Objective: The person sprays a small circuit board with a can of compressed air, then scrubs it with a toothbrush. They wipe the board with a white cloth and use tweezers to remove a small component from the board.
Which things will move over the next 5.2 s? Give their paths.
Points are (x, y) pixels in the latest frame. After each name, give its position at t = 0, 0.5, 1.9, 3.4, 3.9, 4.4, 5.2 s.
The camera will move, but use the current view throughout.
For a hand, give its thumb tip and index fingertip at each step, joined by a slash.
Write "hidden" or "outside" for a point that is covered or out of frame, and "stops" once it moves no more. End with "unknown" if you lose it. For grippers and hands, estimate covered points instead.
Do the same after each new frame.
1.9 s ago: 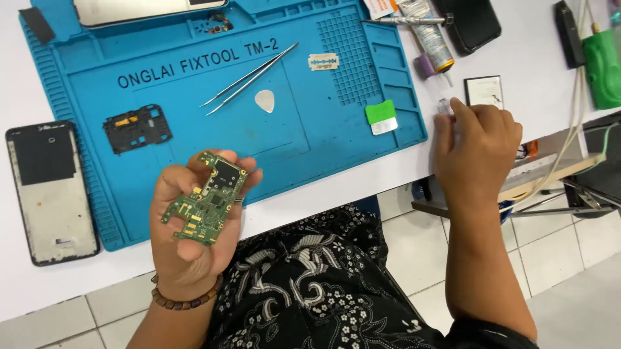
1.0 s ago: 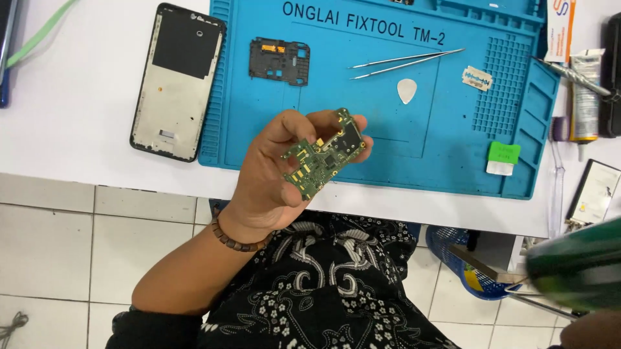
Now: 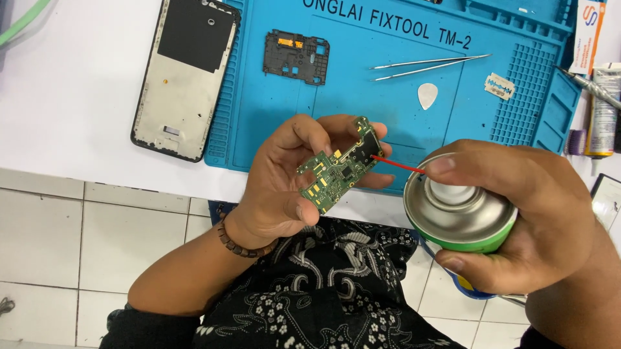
left hand: (310, 214)/(325, 157) (315, 214)/(328, 158) (322, 213)/(329, 157) (323, 215)/(329, 158) (326, 214)/(329, 158) (326, 214)/(330, 157) (325, 209)/(323, 157)
right hand: (444, 259)/(445, 170) (443, 258)/(440, 168) (441, 254)/(443, 168) (441, 256)/(446, 167) (440, 253)/(444, 164) (433, 255)/(437, 168) (437, 240)/(443, 154)

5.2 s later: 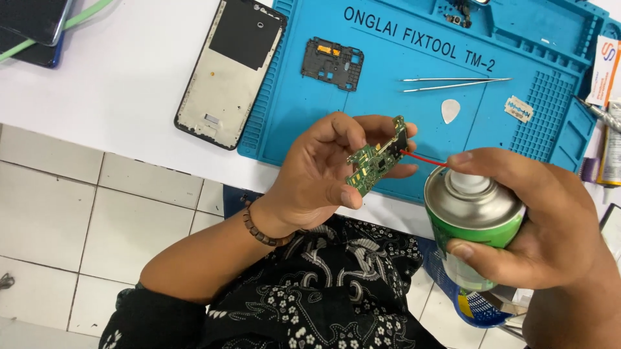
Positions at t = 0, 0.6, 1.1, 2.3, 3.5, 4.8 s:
left hand: (358, 199)/(358, 153) (357, 191)/(359, 146) (358, 192)/(361, 149) (358, 191)/(360, 148) (363, 199)/(363, 156) (369, 201)/(373, 151)
right hand: (454, 246)/(466, 164) (458, 238)/(473, 156) (458, 244)/(473, 163) (451, 241)/(464, 157) (447, 250)/(460, 163) (439, 253)/(446, 171)

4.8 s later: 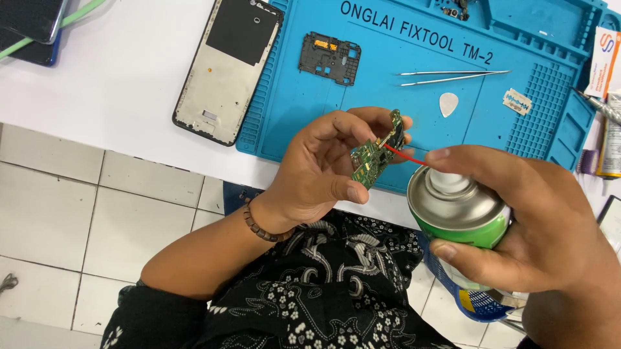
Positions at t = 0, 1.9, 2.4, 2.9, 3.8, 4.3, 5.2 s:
small green circuit board: (378, 153) (405, 159) (411, 173) (420, 174) (419, 181) (418, 181) (425, 187)
green spray can with red straw: (460, 217) outside hidden hidden hidden hidden hidden
toothbrush with purple bristles: (586, 177) (586, 177) (586, 177) outside (475, 186) (453, 197) (449, 205)
left hand: (365, 194)/(369, 143) (385, 180)/(395, 141) (391, 201)/(405, 146) (393, 205)/(414, 150) (400, 225)/(408, 164) (398, 230)/(413, 161) (406, 237)/(414, 167)

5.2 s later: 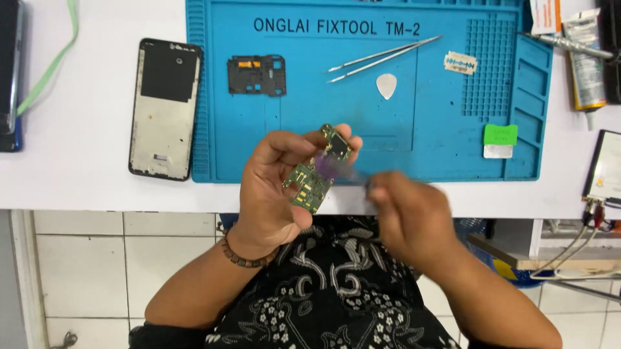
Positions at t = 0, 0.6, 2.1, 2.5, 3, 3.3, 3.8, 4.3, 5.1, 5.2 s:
toothbrush with purple bristles: (367, 181) (356, 198) (346, 212) (372, 171) (378, 169) (359, 191) (347, 214) (347, 210) (371, 172) (348, 202)
left hand: (302, 224)/(310, 154) (305, 227)/(316, 154) (295, 223)/(308, 153) (297, 221)/(309, 153) (293, 218)/(306, 153) (291, 223)/(310, 154) (300, 223)/(310, 153) (294, 223)/(300, 154) (292, 216)/(303, 150) (291, 224)/(307, 153)
right hand: (379, 193)/(372, 195) (368, 211)/(359, 207) (355, 219)/(348, 217) (380, 178)/(375, 184) (386, 178)/(382, 178) (366, 200)/(363, 195) (357, 218)/(352, 218) (353, 217)/(350, 214) (379, 177)/(375, 179) (357, 211)/(353, 209)

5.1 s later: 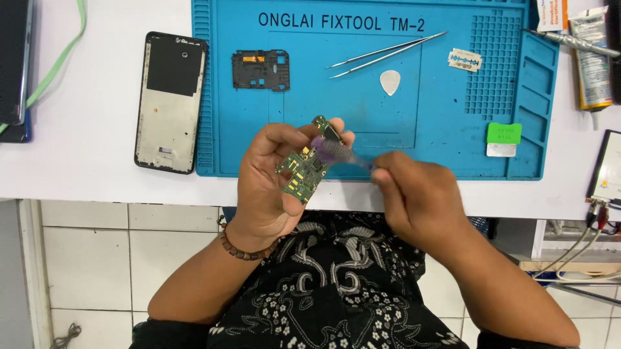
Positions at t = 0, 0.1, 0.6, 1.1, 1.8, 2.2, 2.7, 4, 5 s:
small green circuit board: (310, 162) (314, 164) (316, 168) (319, 173) (319, 176) (328, 179) (317, 175) (313, 164) (315, 169)
toothbrush with purple bristles: (372, 167) (349, 196) (349, 201) (351, 206) (360, 188) (381, 162) (378, 171) (365, 171) (364, 178)
left hand: (292, 208)/(304, 144) (292, 216)/(308, 147) (294, 218)/(311, 151) (293, 224)/(315, 151) (298, 232)/(312, 143) (316, 221)/(316, 144) (311, 233)/(311, 133) (299, 217)/(310, 131) (299, 227)/(314, 137)
right hand: (380, 173)/(376, 175) (358, 207)/(353, 205) (358, 206)/(355, 208) (361, 211)/(357, 212) (368, 199)/(362, 198) (390, 173)/(386, 182) (387, 181)/(381, 189) (374, 179)/(366, 186) (372, 188)/(366, 194)

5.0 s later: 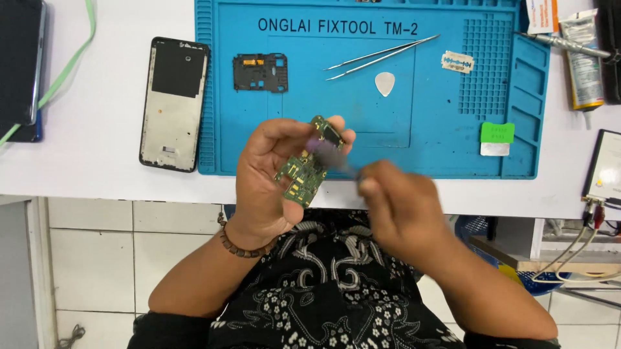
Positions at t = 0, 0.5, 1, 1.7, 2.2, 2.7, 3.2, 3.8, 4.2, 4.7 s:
small green circuit board: (309, 163) (304, 159) (311, 158) (309, 164) (300, 164) (303, 163) (319, 164) (317, 149) (311, 152) (309, 153)
toothbrush with purple bristles: (359, 175) (369, 169) (360, 187) (354, 191) (361, 179) (365, 164) (366, 166) (338, 200) (351, 172) (352, 176)
left hand: (293, 217)/(308, 134) (286, 206)/(305, 128) (281, 207)/(307, 136) (282, 216)/(307, 145) (274, 213)/(298, 142) (282, 188)/(299, 133) (309, 217)/(312, 115) (298, 202)/(308, 109) (298, 204)/(306, 113) (298, 207)/(302, 119)
right hand: (366, 185)/(362, 192) (377, 178)/(373, 182) (371, 196)/(362, 194) (363, 198)/(359, 199) (371, 187)/(366, 187) (374, 172)/(368, 177) (376, 173)/(368, 184) (353, 197)/(349, 206) (361, 176)/(359, 197) (360, 182)/(358, 201)

